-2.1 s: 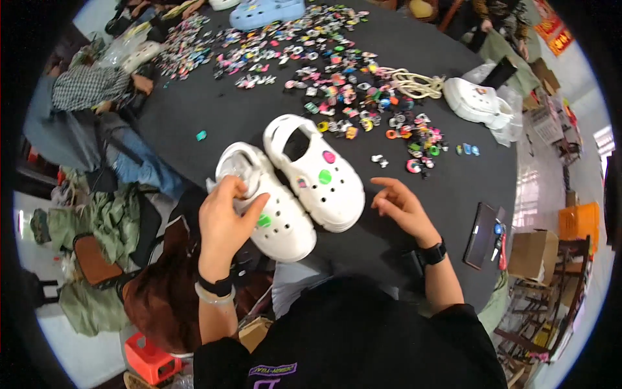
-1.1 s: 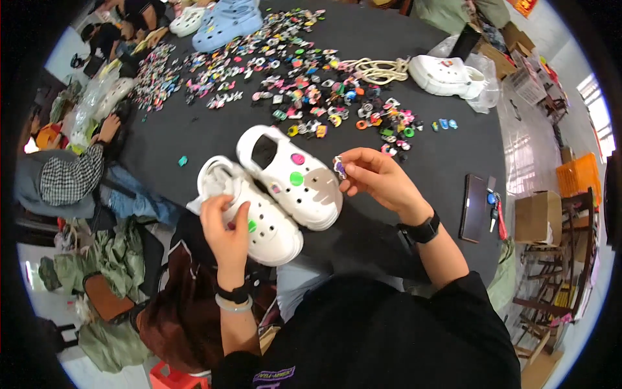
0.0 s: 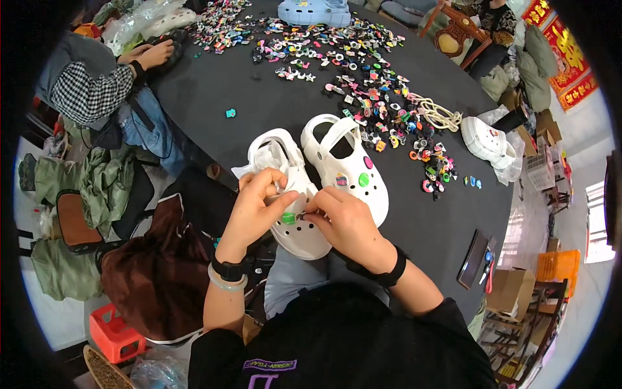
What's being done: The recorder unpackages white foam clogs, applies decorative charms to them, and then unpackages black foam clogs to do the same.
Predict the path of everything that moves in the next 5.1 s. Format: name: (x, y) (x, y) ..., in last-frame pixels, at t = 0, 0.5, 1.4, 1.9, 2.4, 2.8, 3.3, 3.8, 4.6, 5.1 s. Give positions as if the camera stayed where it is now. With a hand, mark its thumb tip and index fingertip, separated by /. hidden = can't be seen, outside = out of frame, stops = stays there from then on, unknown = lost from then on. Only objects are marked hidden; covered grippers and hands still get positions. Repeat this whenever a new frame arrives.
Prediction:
white foam clog with green charm: (289, 197) (290, 200) (287, 201) (294, 206) (307, 196) (301, 204) (305, 196) (304, 197) (302, 196) (301, 184)
purple shoe charm: (304, 214) (310, 213) (310, 214) (310, 214) (331, 197) stops
small grey-white shoe charm: hidden hidden hidden hidden hidden hidden hidden hidden (371, 139) (385, 161)
left hand: (291, 198)/(282, 189) (292, 210)/(282, 202) (286, 219)/(279, 209) (286, 201)/(278, 192) (292, 175)/(290, 170) (282, 185)/(280, 179) (290, 183)/(285, 173) (296, 187)/(290, 169) (297, 183)/(293, 172) (286, 171)/(279, 156)
right hand: (310, 218)/(316, 210) (320, 213)/(325, 208) (301, 219)/(304, 190) (325, 217)/(327, 187) (570, 324)/(551, 336) (561, 334)/(548, 346) (589, 293)/(577, 312) (376, 135)/(374, 125) (376, 142)/(377, 130) (391, 160)/(385, 155)

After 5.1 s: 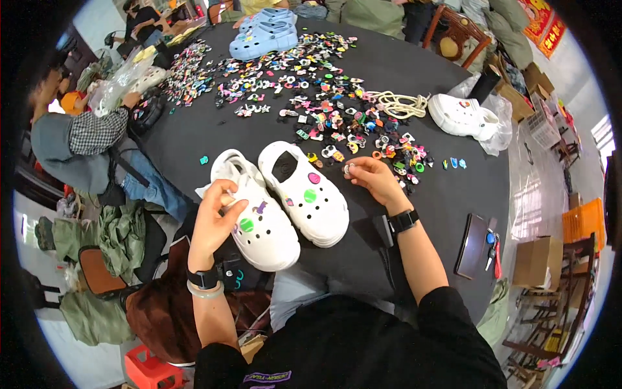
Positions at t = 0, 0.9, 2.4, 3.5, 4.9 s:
white foam clog with green charm: (255, 213) (257, 205) (259, 215) (217, 173) (203, 150)
white foam clog with green and pink charms: (304, 194) (304, 194) (306, 195) (222, 114) (176, 141)
left hand: (244, 203)/(235, 192) (218, 186)/(221, 179) (269, 207)/(267, 184) (187, 140)/(207, 139) (270, 219)/(262, 190)
right hand: (352, 167)/(348, 163) (353, 169)/(347, 163) (346, 170)/(340, 166) (346, 169)/(341, 167) (389, 206)/(381, 191)

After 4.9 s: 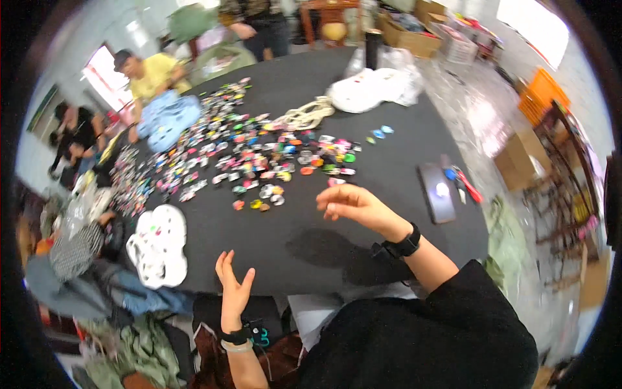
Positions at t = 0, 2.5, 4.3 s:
translucent plastic shoe bag: hidden (528, 247) (260, 233)
left hand: (251, 273)/(231, 253) (295, 257)/(284, 241) (200, 241)/(197, 233)
right hand: (331, 208)/(319, 199) (561, 277)/(562, 269) (291, 264)/(263, 253)

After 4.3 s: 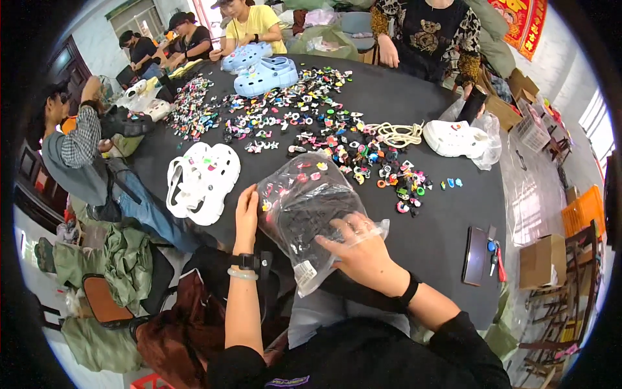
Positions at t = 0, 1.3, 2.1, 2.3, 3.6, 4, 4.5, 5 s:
translucent plastic shoe bag: (313, 216) (320, 240) (298, 232) (303, 228) (270, 187) (282, 197) (225, 259) (228, 271)
black foam clog with charms: (296, 226) (308, 254) (413, 274) (424, 263) (431, 262) (431, 262) (431, 262) (395, 224)
black foam clog with charms: (326, 197) (337, 219) (303, 210) (308, 213) (388, 187) (424, 211) (411, 208) (400, 174)
left hand: (252, 194)/(252, 185) (262, 197)/(255, 211) (224, 188)/(226, 204) (226, 186)/(228, 203) (210, 159)/(216, 163) (207, 190)/(211, 187) (149, 286)/(147, 277) (166, 304)/(169, 300)
right hand: (337, 258)/(322, 236) (333, 299)/(329, 296) (450, 313)/(456, 305) (459, 302)/(463, 292) (425, 213)/(428, 207) (448, 240)/(450, 222) (454, 249)/(443, 215) (417, 209)/(424, 198)

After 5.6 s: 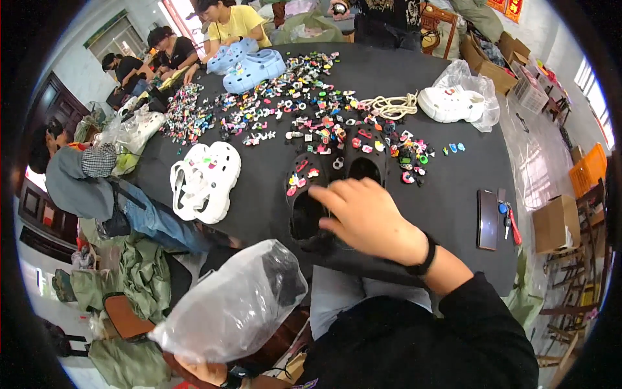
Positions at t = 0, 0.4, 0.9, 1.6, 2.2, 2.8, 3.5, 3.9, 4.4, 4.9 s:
translucent plastic shoe bag: (233, 303) (248, 312) (294, 296) (341, 276) (351, 283) (380, 251) (355, 215) (343, 224) (341, 221) (329, 245)
left hand: (194, 348)/(175, 337) (193, 347)/(180, 336) (190, 285)/(189, 276) (185, 282)/(188, 274) (280, 315)/(289, 296) (278, 315)/(237, 249) (240, 247)/(248, 202) (278, 233)/(279, 219) (292, 269)/(276, 238) (267, 289)/(266, 278)
right hand: (325, 230)/(316, 195) (318, 320)/(303, 291) (351, 348)/(333, 329) (434, 295)/(427, 276) (362, 313)/(343, 275) (462, 221)/(439, 219) (436, 176)/(407, 169) (405, 236)/(395, 210) (420, 216)/(413, 211) (404, 253)/(397, 217)

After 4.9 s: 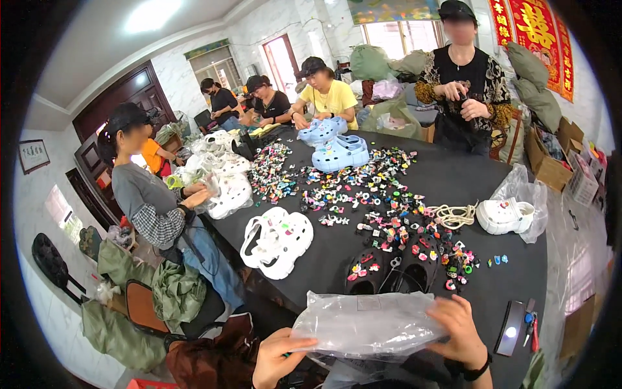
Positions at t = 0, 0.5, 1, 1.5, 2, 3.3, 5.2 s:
translucent plastic shoe bag: (369, 327) (375, 373) (377, 373) (336, 326) (335, 334) (312, 350) (309, 362)
left hand: (307, 345)/(311, 337) (284, 349)/(286, 347) (339, 367)/(352, 346) (305, 345)/(305, 341) (274, 355)/(287, 342) (270, 363)/(278, 343) (280, 342)/(291, 329)
right hand: (426, 346)/(429, 317) (463, 334)/(459, 330) (408, 368)/(401, 356) (366, 387)/(385, 315) (360, 362)/(351, 338) (342, 388)/(345, 341) (329, 372)/(339, 325)

